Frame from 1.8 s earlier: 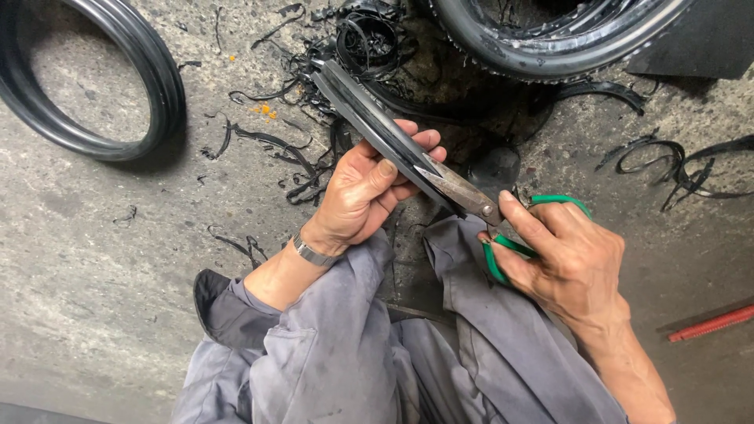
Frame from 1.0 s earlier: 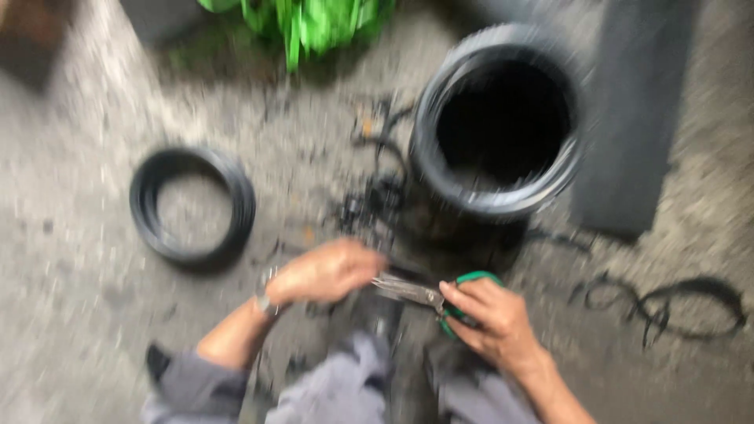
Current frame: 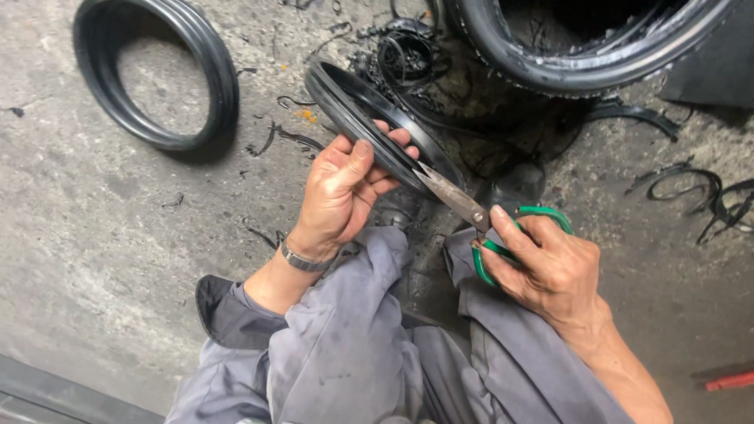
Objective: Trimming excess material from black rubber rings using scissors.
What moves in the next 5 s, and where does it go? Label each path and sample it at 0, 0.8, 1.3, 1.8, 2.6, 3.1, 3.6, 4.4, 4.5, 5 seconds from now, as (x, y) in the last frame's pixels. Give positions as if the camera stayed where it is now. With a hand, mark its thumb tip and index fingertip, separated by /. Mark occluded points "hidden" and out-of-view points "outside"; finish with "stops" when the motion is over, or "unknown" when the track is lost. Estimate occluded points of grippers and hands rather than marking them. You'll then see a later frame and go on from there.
black rubber ring: (383, 132) (386, 124) (387, 123) (384, 123) (389, 127) (391, 133) (400, 139) (396, 123) stops
left hand: (361, 143)/(382, 126) (342, 130)/(370, 116) (348, 131)/(375, 118) (359, 135)/(381, 120) (386, 154)/(402, 137) (410, 169)/(425, 152) (436, 188)/(454, 176) (370, 121)/(393, 108) (371, 123)/(393, 110) (381, 135)/(401, 121)

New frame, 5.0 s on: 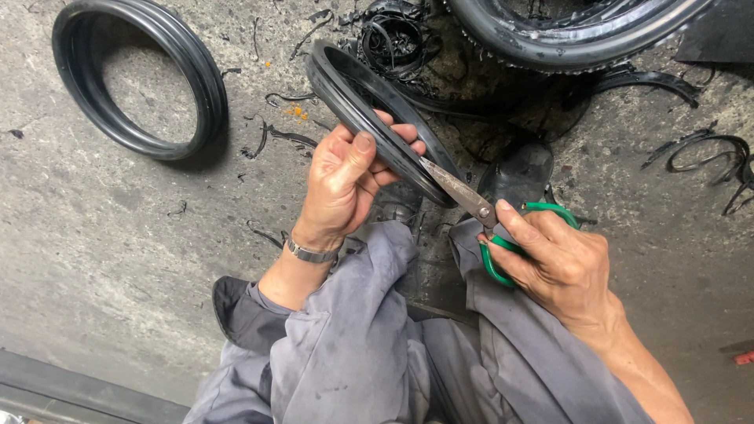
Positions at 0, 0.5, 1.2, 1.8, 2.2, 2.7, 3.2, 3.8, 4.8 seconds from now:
black rubber ring: (384, 124) (386, 128) (394, 135) (417, 154) (381, 118) (375, 119) (380, 123) (388, 131) (409, 149)
green-handled scissors: (484, 212) (483, 214) (480, 214) (480, 211) (496, 215) (484, 216) (483, 216) (478, 215) (490, 194)
left hand: (363, 135)/(385, 117) (375, 150)/(394, 130) (414, 178)/(429, 158) (450, 214)/(465, 194) (367, 142)/(392, 122) (372, 149)/(393, 127) (388, 160)/(404, 138) (413, 178)/(425, 155) (399, 173)/(420, 155)

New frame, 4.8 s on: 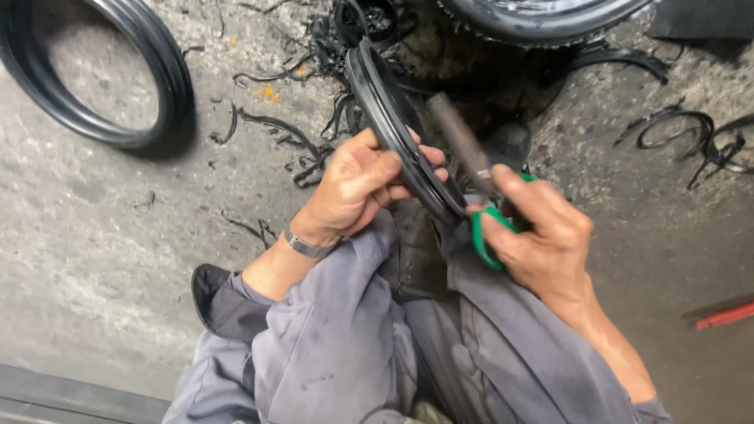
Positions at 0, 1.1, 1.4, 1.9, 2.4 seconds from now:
black rubber ring: (403, 132) (370, 99) (373, 104) (373, 111) (396, 127)
green-handled scissors: (483, 179) (479, 202) (477, 202) (476, 203) (467, 185)
left hand: (393, 157)/(414, 139) (373, 138)/(393, 118) (382, 146)/(398, 124) (402, 157)/(412, 137) (439, 206)/(453, 192)
right hand: (475, 218)/(491, 181) (481, 239)/(496, 193) (481, 239)/(494, 195) (477, 237)/(491, 197) (463, 216)/(475, 183)

